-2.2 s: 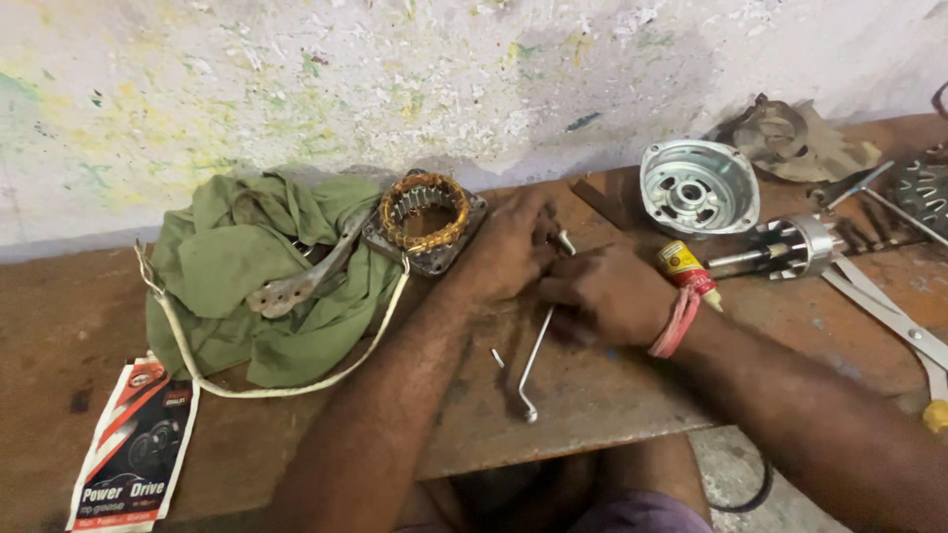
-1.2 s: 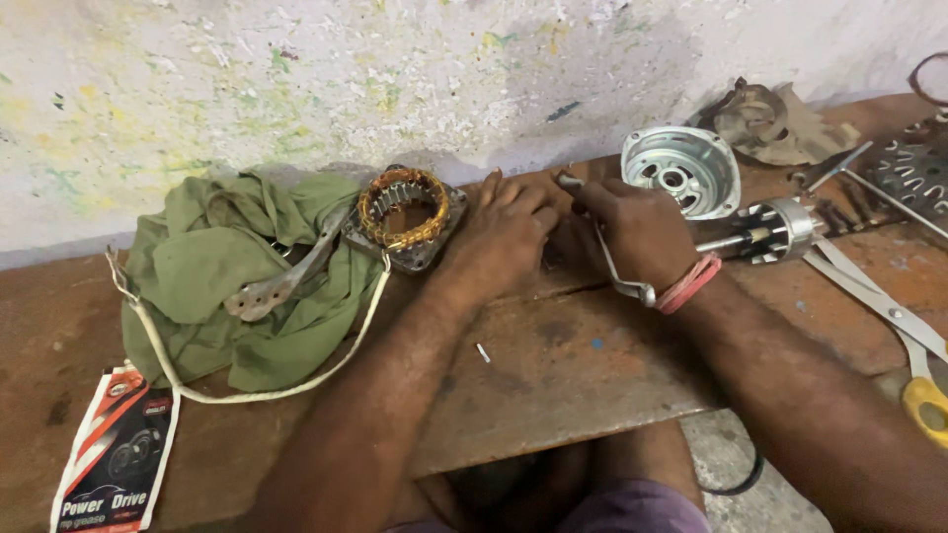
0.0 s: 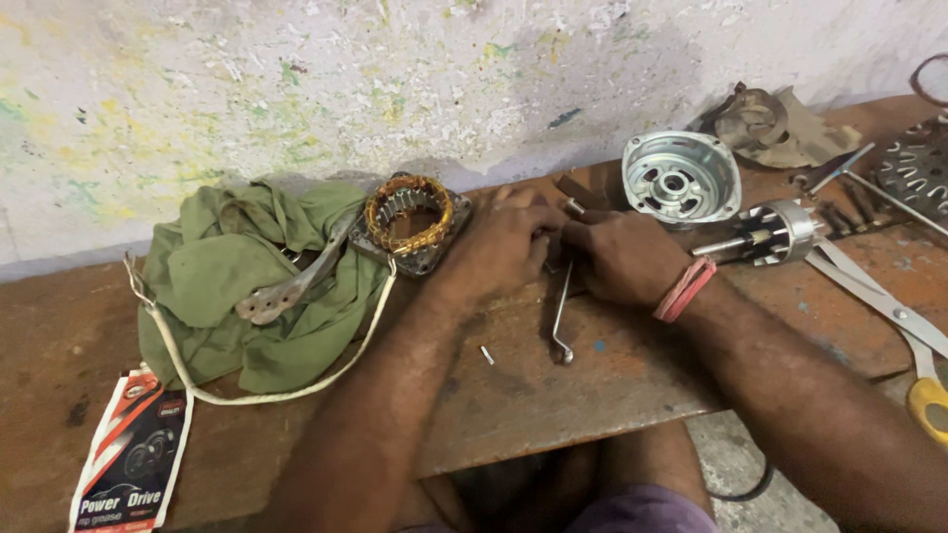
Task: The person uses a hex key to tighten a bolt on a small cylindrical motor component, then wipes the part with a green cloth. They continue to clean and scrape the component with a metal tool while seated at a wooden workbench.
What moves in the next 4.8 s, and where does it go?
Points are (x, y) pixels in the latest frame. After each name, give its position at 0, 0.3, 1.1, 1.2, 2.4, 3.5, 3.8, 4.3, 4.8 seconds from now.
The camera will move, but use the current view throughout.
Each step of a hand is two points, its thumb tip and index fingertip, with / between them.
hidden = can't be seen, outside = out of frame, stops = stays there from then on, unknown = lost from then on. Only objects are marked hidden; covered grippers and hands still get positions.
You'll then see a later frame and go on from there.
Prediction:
silver offset ring wrench: (564, 289) (565, 289) (565, 291) (566, 291) (567, 288) (567, 290) (565, 294) (574, 294) (602, 298)
green cloth: (255, 289) (255, 289) (255, 289) (255, 289) (279, 298) (276, 309) (276, 309) (276, 309) (296, 293)
triangular metal motor end cover: (293, 277) (293, 277) (293, 277) (293, 277) (293, 277) (298, 239) (131, 191) (48, 295) (67, 348)
left hand: (544, 245)/(561, 224) (541, 248)/(554, 216) (541, 251)/(556, 220) (545, 251)/(552, 208) (259, 212)/(242, 203) (251, 261)/(243, 256) (60, 202)/(66, 214) (53, 331)/(17, 318) (296, 317)/(244, 262)
right hand: (583, 263)/(569, 240) (581, 264)/(571, 246) (582, 260)/(578, 246) (579, 260)/(577, 245) (573, 228)/(567, 188) (573, 237)/(569, 211) (570, 241)/(569, 213) (559, 238)/(561, 195) (432, 293)/(425, 211)

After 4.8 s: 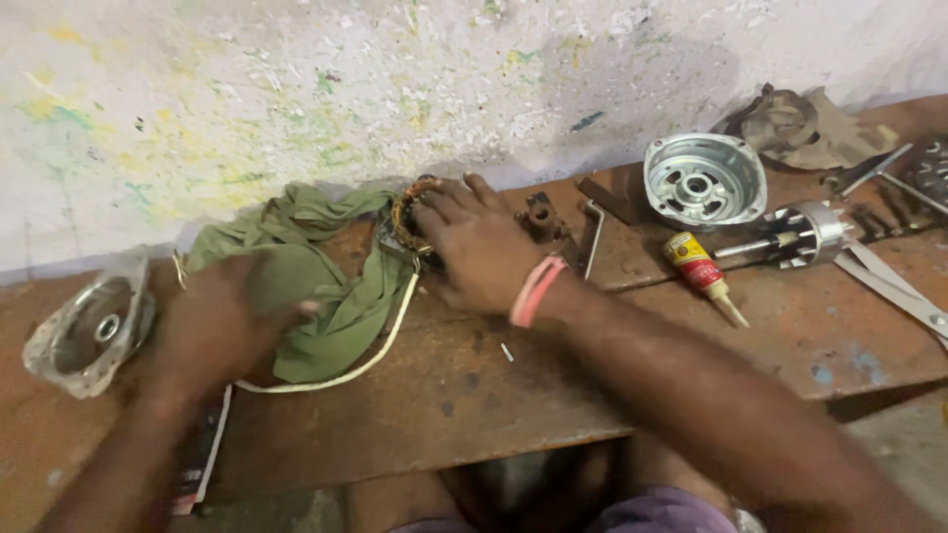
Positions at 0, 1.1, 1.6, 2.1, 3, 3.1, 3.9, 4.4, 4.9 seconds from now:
small rusty cylindrical motor component: (541, 221) (541, 221) (541, 221) (541, 221) (541, 221) (541, 221) (444, 176) (462, 189) (470, 179)
green cloth: (296, 281) hidden (603, 150) (657, 119) (696, 94) (696, 103) (548, 175) (546, 185) (514, 192)
copper-wound stator with white cable: (415, 219) (372, 249) (375, 248) (375, 248) (291, 247) (307, 268) (261, 248) stops
right hand: (432, 286)/(425, 207) (403, 307)/(381, 252) (527, 134)/(514, 96) (609, 68)/(608, 32) (663, 58)/(661, 31) (663, 58)/(661, 32) (529, 160)/(513, 139) (524, 163)/(501, 145) (509, 159)/(484, 143)

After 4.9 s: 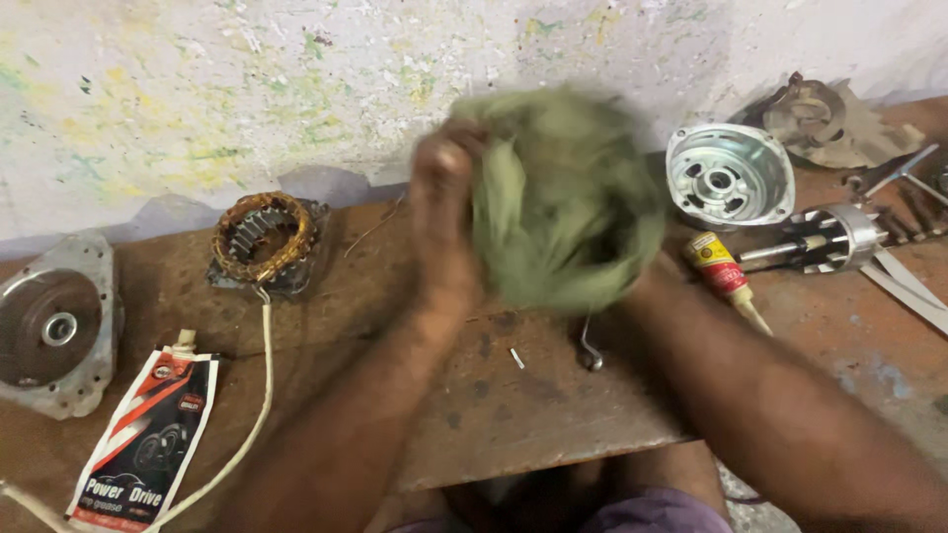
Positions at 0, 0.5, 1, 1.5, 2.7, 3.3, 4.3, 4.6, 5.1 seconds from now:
small rusty cylindrical motor component: (508, 181) (520, 170) (518, 155) (465, 206) (506, 233) hidden (454, 242) stops
green cloth: (563, 200) (594, 207) (612, 186) (538, 247) (604, 198) (626, 168) (155, 250) (230, 292) (193, 297)
small brown sandpaper strip: (617, 194) (617, 194) (617, 194) (617, 194) hidden hidden (599, 185) (593, 186) (578, 131)
left hand: (447, 150)/(481, 130) (547, 174)/(515, 122) (490, 181)/(507, 140) (446, 164)/(479, 167) (493, 179)/(490, 185) (531, 208)/(492, 139) (232, 246)/(198, 134) (185, 291)/(184, 179) (473, 268)/(446, 191)
right hand: (542, 158)/(513, 138) (554, 154)/(519, 137) (616, 105)/(573, 96) (515, 204)/(493, 179) (621, 84)/(595, 99) (710, 61)/(663, 81) (596, 184)/(611, 168) (590, 183)/(607, 175) (570, 149)/(578, 147)

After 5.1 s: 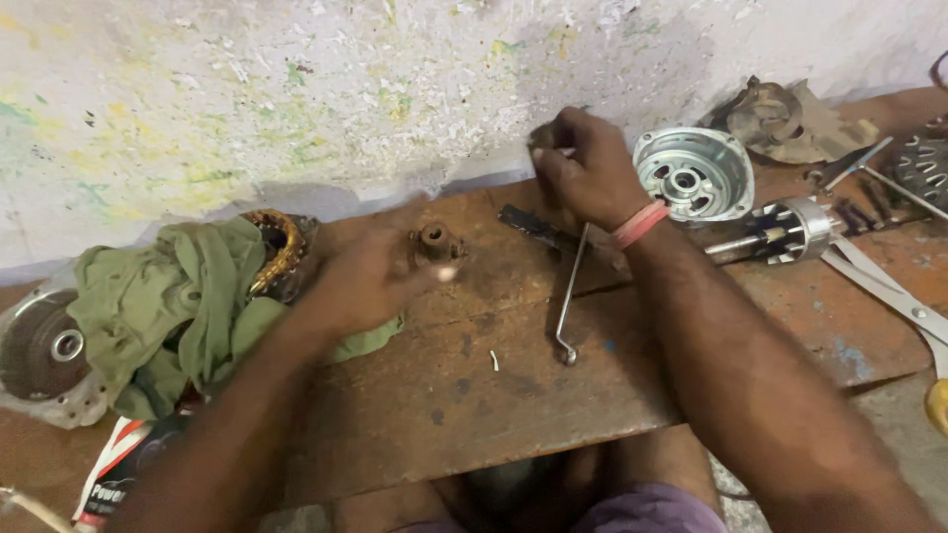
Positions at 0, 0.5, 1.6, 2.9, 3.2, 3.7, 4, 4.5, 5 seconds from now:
small rusty cylindrical motor component: (436, 249) (481, 220) (491, 233) stops
small brown sandpaper strip: (545, 138) (508, 191) (493, 211) (493, 219) (494, 217) (493, 211) (494, 215) (492, 211) (496, 200)
left hand: (449, 274)/(422, 202) (470, 195)/(457, 205) (474, 209)/(479, 213) (475, 215)/(485, 202) (471, 213)/(483, 196) (472, 215)/(486, 199) (472, 212)/(483, 202) (474, 212)/(485, 210) (477, 216)/(487, 199)
right hand: (540, 155)/(548, 153) (510, 182)/(509, 185) (512, 242)/(498, 216) (504, 227)/(496, 213) (508, 240)/(495, 214) (500, 223)/(487, 207) (515, 235)/(499, 215) (497, 238)/(486, 214) (494, 206)/(486, 194)

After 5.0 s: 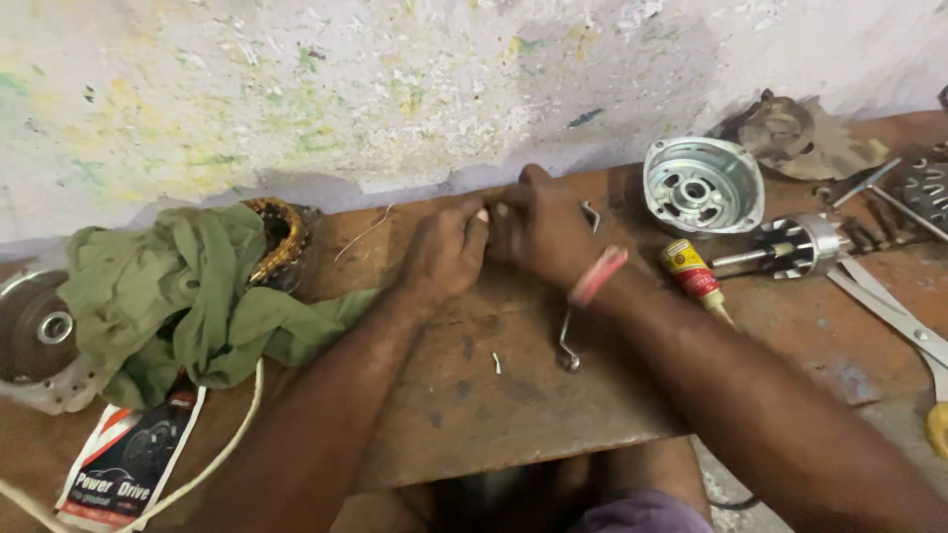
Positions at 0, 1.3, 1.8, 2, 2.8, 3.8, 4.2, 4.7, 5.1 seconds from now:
small brown sandpaper strip: (501, 200) (494, 203) (494, 217) (496, 209) (542, 177) (519, 200) (532, 196) (503, 197) (483, 213)
left hand: (481, 216)/(492, 199) (476, 219)/(490, 201) (476, 215)/(488, 197) (478, 219)/(491, 202) (485, 245)/(496, 207) (482, 221)/(491, 194) (508, 266)/(472, 197) (498, 240)/(484, 194) (495, 248)/(492, 192)
right hand: (499, 206)/(492, 194) (493, 211)/(486, 201) (507, 231)/(488, 209) (497, 228)/(485, 208) (546, 189)/(539, 170) (522, 217)/(516, 190) (528, 207)/(544, 195) (512, 207)/(505, 189) (498, 229)/(490, 223)

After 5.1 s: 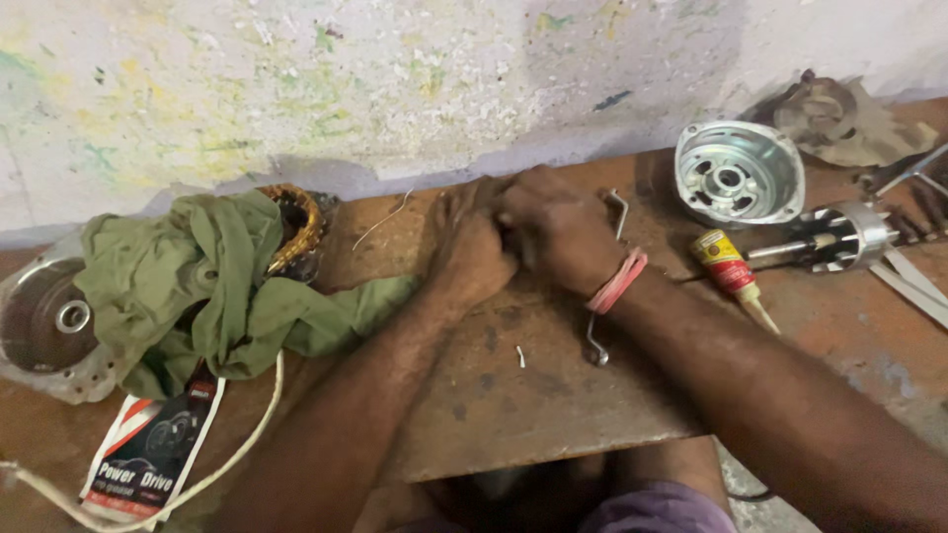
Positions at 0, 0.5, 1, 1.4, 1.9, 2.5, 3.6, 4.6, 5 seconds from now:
small rusty cylindrical motor component: (507, 225) (513, 217) (503, 215) (511, 221) (515, 221) (514, 219) (513, 222) (520, 221) (509, 245)
small brown sandpaper strip: (502, 200) (530, 197) (497, 200) (511, 207) (530, 202) (535, 194) (519, 205) (540, 195) (508, 220)
right hand: (517, 217)/(510, 210) (535, 197)/(532, 192) (535, 222)/(518, 212) (530, 223)/(518, 214) (533, 215)/(528, 207) (539, 225)/(532, 212) (530, 219)/(520, 206) (533, 212)/(529, 203) (525, 227)/(519, 215)

